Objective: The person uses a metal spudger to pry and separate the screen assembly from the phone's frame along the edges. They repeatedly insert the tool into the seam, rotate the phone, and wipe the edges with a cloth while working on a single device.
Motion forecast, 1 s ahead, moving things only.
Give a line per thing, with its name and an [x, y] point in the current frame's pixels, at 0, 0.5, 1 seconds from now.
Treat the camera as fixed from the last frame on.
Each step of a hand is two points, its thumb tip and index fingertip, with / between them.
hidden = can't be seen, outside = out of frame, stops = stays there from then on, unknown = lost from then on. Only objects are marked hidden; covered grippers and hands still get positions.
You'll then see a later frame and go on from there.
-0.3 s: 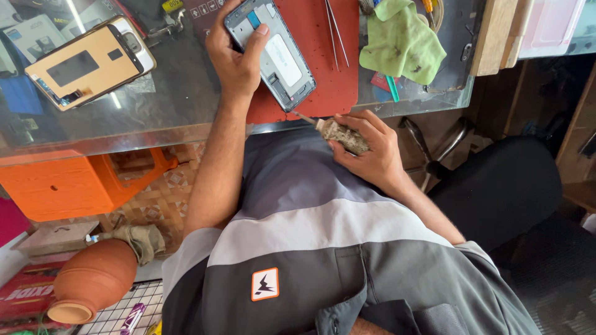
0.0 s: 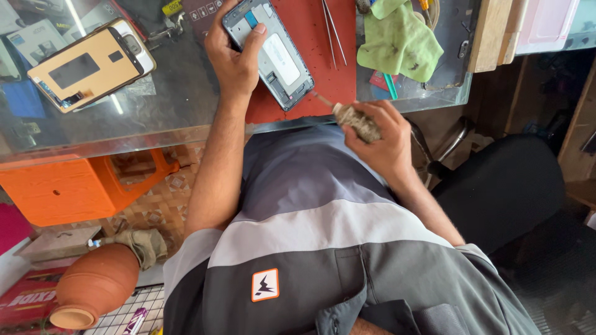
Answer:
dark phone frame with white panel: [269, 53] [267, 52] [257, 52]
metal-tipped tool with crusty tube-like handle: [355, 121] [357, 115] [318, 55]
right hand: [346, 127]/[356, 105] [349, 120]/[359, 96] [312, 69]/[325, 35]

